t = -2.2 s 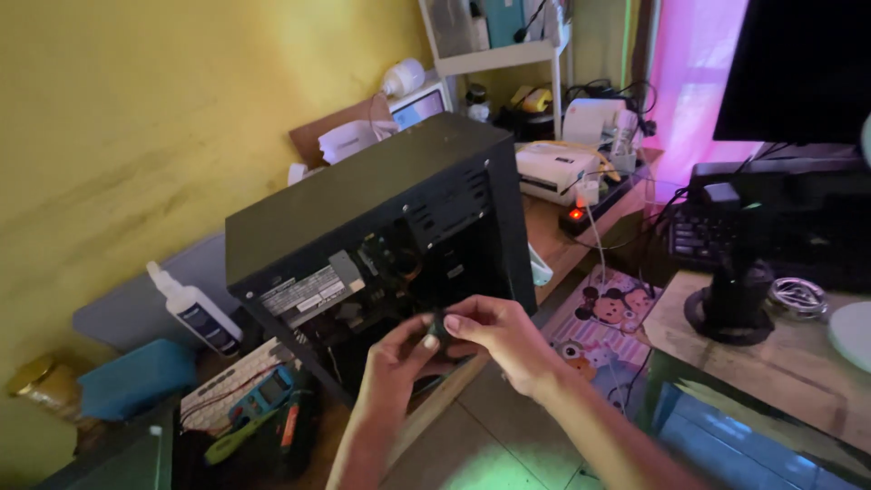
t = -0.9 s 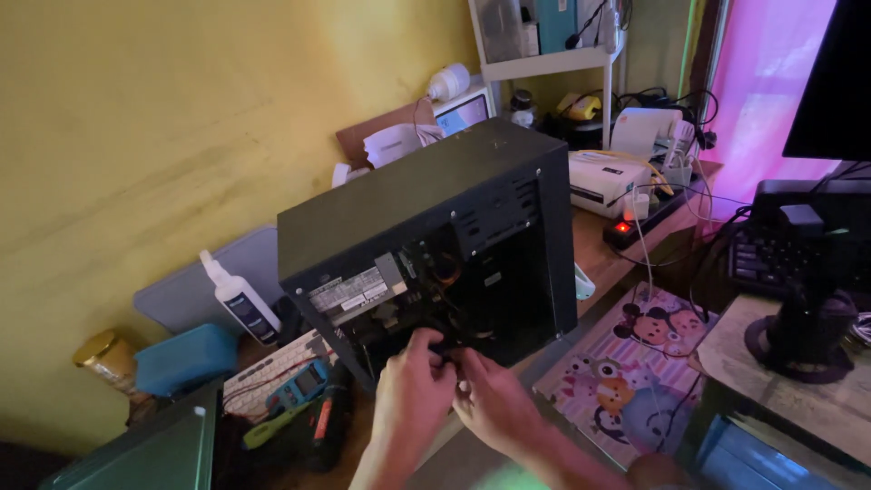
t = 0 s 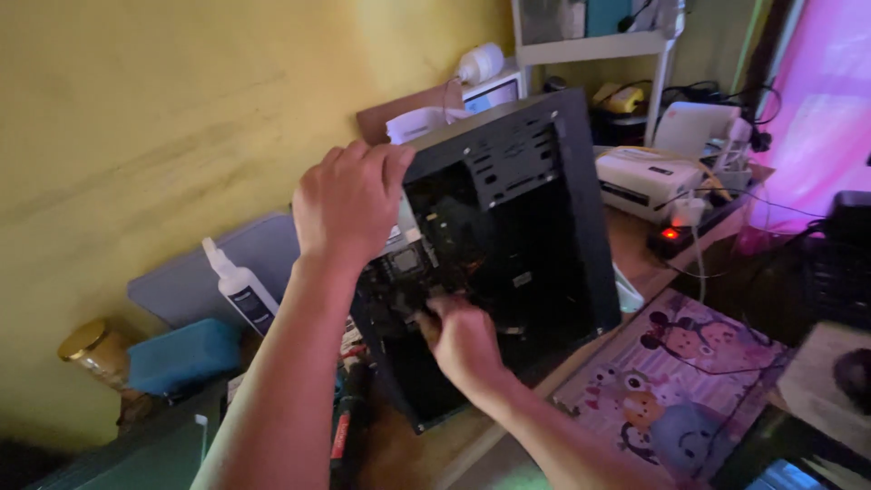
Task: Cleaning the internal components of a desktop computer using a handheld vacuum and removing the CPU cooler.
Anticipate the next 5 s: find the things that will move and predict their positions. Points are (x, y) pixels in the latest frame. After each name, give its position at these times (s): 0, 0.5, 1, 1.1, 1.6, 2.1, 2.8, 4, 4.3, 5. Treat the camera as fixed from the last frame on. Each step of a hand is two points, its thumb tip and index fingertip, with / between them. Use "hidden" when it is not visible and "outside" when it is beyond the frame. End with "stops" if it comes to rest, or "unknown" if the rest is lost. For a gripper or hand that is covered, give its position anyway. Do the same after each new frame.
black desktop computer case: (476, 259) (463, 247) (459, 248) (459, 246) (458, 244) (454, 246) (462, 239) (480, 237) (482, 240) (480, 231)
small black cleaning brush: (427, 310) (418, 308) (417, 295) (423, 298) (433, 336) (421, 349) (410, 340) (415, 345) (429, 348) (422, 345)
left hand: (404, 153)/(394, 163) (396, 141)/(380, 156) (394, 139)/(376, 158) (395, 140)/(378, 157) (395, 142)/(377, 155) (397, 144)/(377, 161) (402, 142)/(381, 155) (415, 144)/(400, 155) stops
right hand: (425, 315)/(431, 301) (412, 314)/(417, 307) (421, 307)/(426, 299) (428, 312)/(435, 304) (426, 347)/(438, 345) (426, 349)/(436, 348) (410, 354)/(415, 352) (430, 358)/(430, 355) (445, 359)/(446, 358) (426, 349)/(439, 360)

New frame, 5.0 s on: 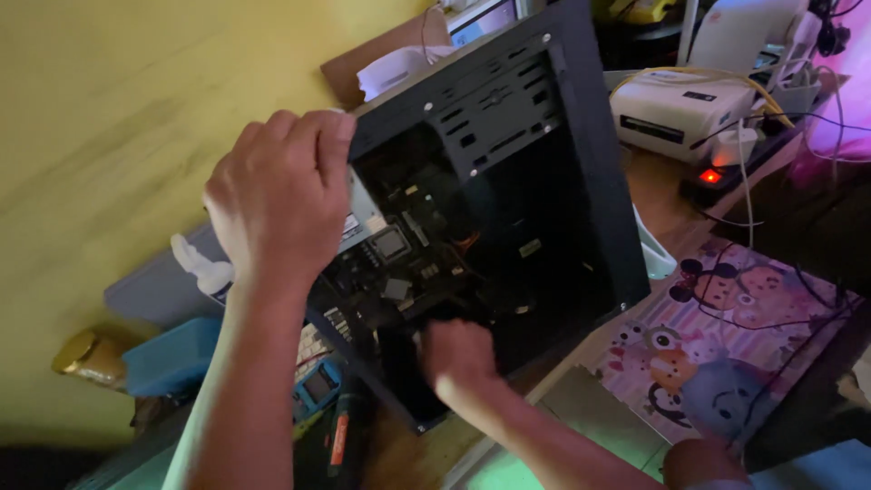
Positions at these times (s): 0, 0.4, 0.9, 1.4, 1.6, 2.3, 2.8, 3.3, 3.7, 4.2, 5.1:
black desktop computer case: (460, 218) (435, 233) (414, 247) (418, 244) (420, 238) (424, 238) (432, 228) (439, 223) (453, 215) (474, 206) (512, 213)
small black cleaning brush: (415, 340) (416, 353) (448, 316) (423, 331) (432, 260) (388, 274) (366, 260) (364, 253) (357, 261) (366, 309) (401, 340)
left hand: (342, 119)/(335, 133) (332, 123)/(323, 139) (326, 124)/(309, 147) (328, 119)/(313, 144) (329, 116)/(315, 142) (334, 113)/(317, 137) (338, 111)/(322, 136) (341, 110)/(325, 132) (349, 112)/(341, 126) (362, 117)/(348, 134) (386, 153)/(376, 144)
right hand: (420, 345)/(436, 355) (419, 354)/(431, 350) (431, 336)/(449, 338) (417, 336)/(428, 327) (414, 278)/(431, 275) (385, 275)/(401, 266) (363, 263)/(373, 255) (354, 266)/(365, 263) (347, 289)/(356, 278) (374, 308)/(363, 297) (397, 349)/(396, 336)

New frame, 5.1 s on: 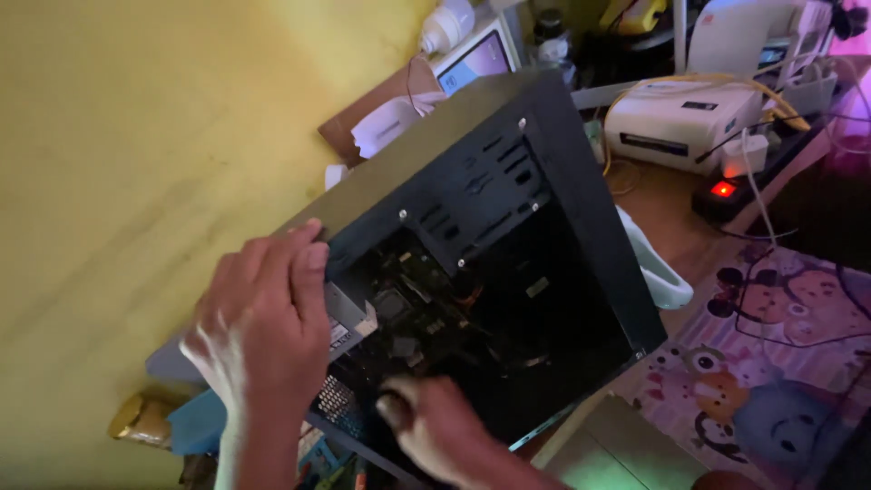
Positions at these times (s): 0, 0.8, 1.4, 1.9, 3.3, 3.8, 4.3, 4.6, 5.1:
black desktop computer case: (456, 279) (440, 269) (417, 267) (441, 281) (421, 291) (394, 312) (387, 315) (387, 314) (379, 326)
small black cleaning brush: (386, 400) hidden hidden hidden (487, 259) (531, 285) (455, 363) (429, 376) (427, 339)
left hand: (317, 243)/(314, 231) (317, 247)/(298, 228) (294, 237)/(279, 220) (291, 233)/(294, 222) (297, 219)/(297, 229) (283, 227)/(289, 236) (283, 219)/(282, 234) (282, 219)/(284, 235) (283, 227)/(281, 241)
right hand: (380, 411)/(382, 395) (390, 399)/(391, 377) (368, 364)/(364, 345) (352, 353)/(355, 351) (477, 279)/(484, 264) (525, 292)/(537, 276) (465, 357)/(465, 340) (429, 368)/(421, 374) (420, 357)/(420, 355)

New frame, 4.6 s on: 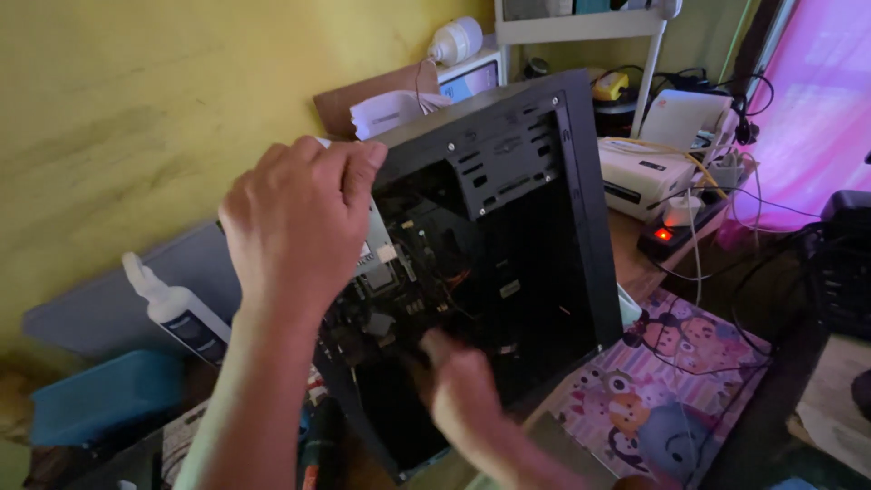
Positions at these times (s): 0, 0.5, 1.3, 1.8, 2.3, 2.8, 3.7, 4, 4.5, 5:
black desktop computer case: (449, 265) (448, 272) (442, 278) (439, 265) (445, 268) (454, 269) (450, 259) (455, 265) (470, 264) (473, 270)
small black cleaning brush: (422, 354) (424, 316) hidden hidden (395, 362) hidden hidden (399, 372) (375, 346) (422, 368)
left hand: (375, 147)/(353, 169) (379, 154)/(356, 172) (381, 171)/(346, 189) (376, 164)/(341, 188) (387, 169)/(354, 173) (400, 181)/(366, 172) (403, 187)/(365, 175) (401, 183)/(367, 172) (404, 189)/(379, 178) (413, 202)/(384, 187)
right hand: (424, 345)/(412, 351) (416, 334)/(414, 332) (415, 319)/(412, 306) (412, 339)/(410, 317) (387, 364)/(396, 343) (388, 340)/(396, 329) unknown

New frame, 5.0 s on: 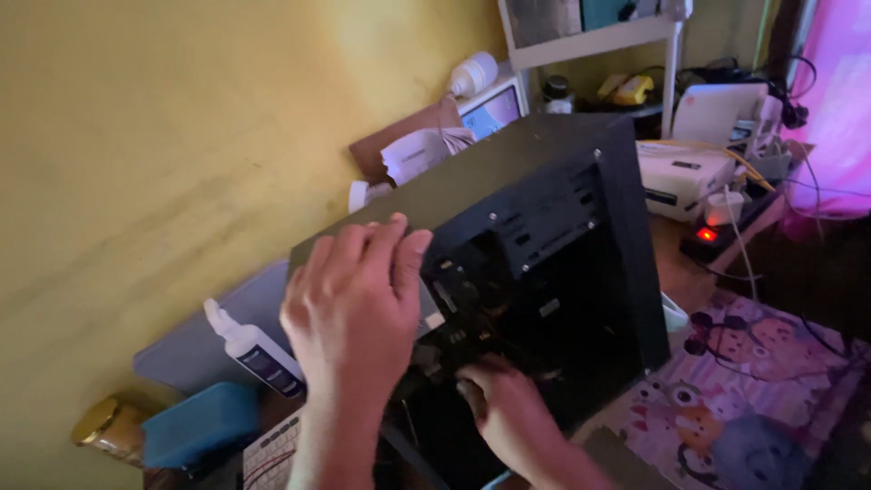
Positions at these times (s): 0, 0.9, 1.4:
black desktop computer case: (490, 289) (494, 322) (491, 387)
small black cleaning brush: (463, 384) (605, 387) hidden
left hand: (424, 235)/(400, 224) (448, 282)/(411, 253) (272, 312)/(252, 280)
right hand: (463, 398)/(453, 384) (622, 371)/(602, 371) (647, 333)/(678, 302)

